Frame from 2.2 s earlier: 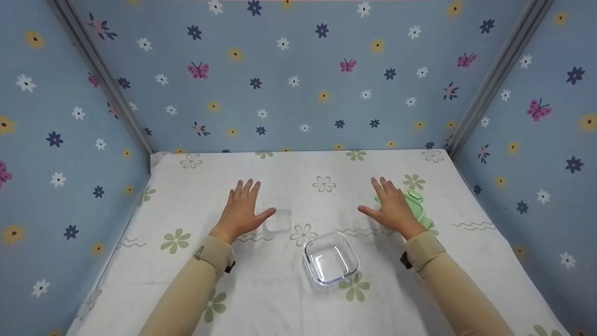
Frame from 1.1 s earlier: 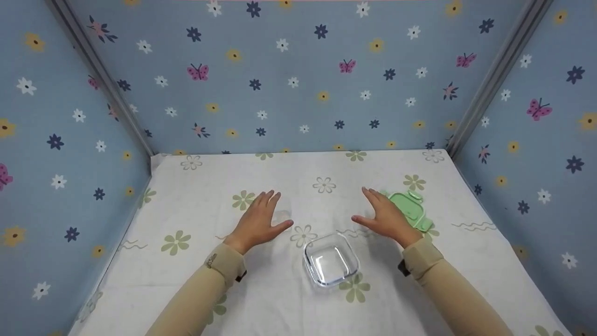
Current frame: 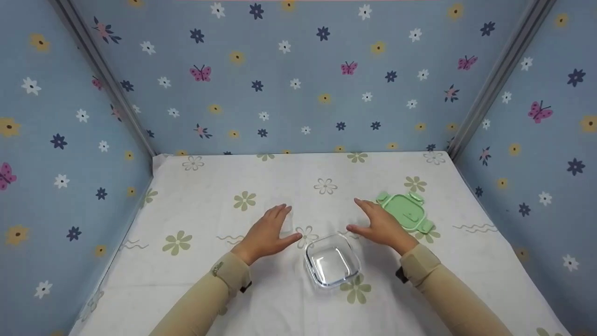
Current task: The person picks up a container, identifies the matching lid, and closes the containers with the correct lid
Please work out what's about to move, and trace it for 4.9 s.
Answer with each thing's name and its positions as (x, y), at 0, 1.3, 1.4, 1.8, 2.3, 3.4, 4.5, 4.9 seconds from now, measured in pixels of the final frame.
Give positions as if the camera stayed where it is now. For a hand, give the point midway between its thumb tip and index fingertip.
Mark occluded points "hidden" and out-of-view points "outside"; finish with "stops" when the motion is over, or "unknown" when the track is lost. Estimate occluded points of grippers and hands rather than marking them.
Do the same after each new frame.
left hand: (289, 217) (297, 224) (298, 226) (300, 232) (304, 240) stops
right hand: (345, 209) (340, 221) (339, 222) (338, 228) (336, 233) (337, 237) stops

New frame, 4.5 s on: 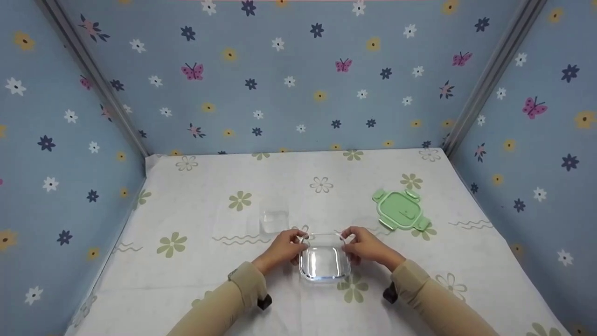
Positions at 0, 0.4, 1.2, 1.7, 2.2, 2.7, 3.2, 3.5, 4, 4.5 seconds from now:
right hand: (335, 239) (334, 240) (338, 228) (346, 216) (358, 206) (367, 202) (377, 199) (383, 197) (395, 196) (403, 197)

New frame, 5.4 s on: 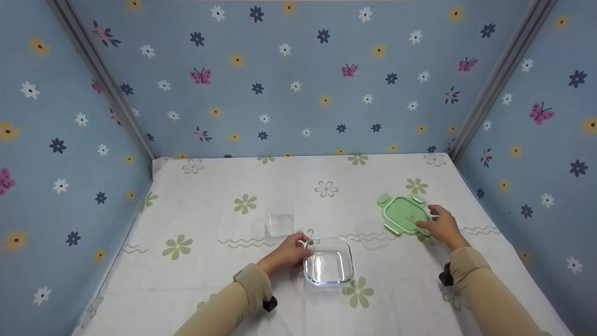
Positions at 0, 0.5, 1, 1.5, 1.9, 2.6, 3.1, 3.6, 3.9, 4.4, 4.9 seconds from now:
green lid with locking flaps: (406, 215) (406, 215) (406, 215) (406, 215) (406, 215) (408, 213) (407, 211) (407, 210) (408, 207) (409, 201) (407, 197)
right hand: (416, 210) (416, 213) (416, 215) (418, 217) (417, 216) (418, 211) (416, 207) (416, 204) (418, 201) (418, 195) (417, 191)

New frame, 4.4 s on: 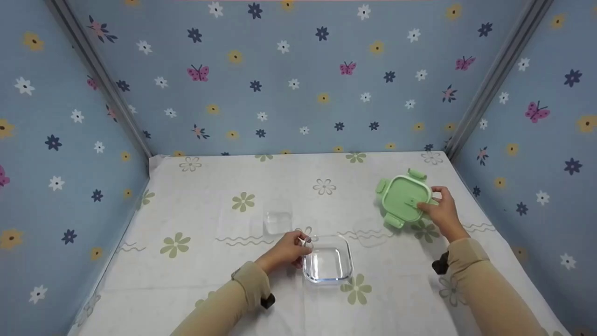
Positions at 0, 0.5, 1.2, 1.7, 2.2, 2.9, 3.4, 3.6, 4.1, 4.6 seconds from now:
green lid with locking flaps: (407, 199) (405, 195) (397, 194) (389, 194) (381, 194) (368, 196) (359, 201) (354, 204) (346, 210) (342, 216)
left hand: (304, 243) (304, 242) (302, 235) (301, 224) (299, 208) (303, 198) (306, 195) (309, 195) (317, 201) (320, 207)
right hand: (416, 193) (414, 189) (406, 189) (398, 188) (390, 189) (379, 193) (370, 198) (366, 200) (358, 206) (352, 212)

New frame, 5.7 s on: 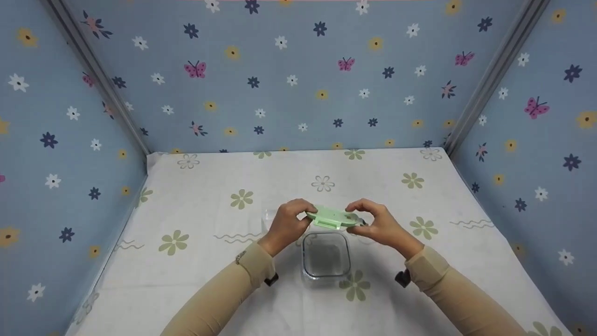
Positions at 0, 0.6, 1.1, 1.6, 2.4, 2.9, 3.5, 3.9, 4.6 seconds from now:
green lid with locking flaps: (334, 217) (328, 223) (332, 227) (332, 228) (337, 220) (336, 233) (334, 245) (332, 246) (329, 243)
left hand: (308, 209) (302, 213) (304, 216) (306, 217) (289, 194) (303, 203) (310, 219) (306, 221) (300, 222)
right hand: (340, 216) (339, 206) (337, 202) (335, 207) (346, 198) (341, 204) (336, 213) (334, 213) (339, 223)

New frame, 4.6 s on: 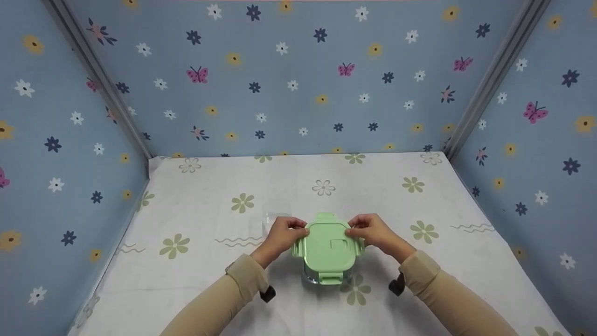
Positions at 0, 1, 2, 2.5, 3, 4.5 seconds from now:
left hand: (301, 226) (303, 239) (302, 238) (300, 238) (317, 241) (316, 234)
right hand: (339, 227) (338, 239) (338, 238) (337, 237) (329, 240) (336, 243)

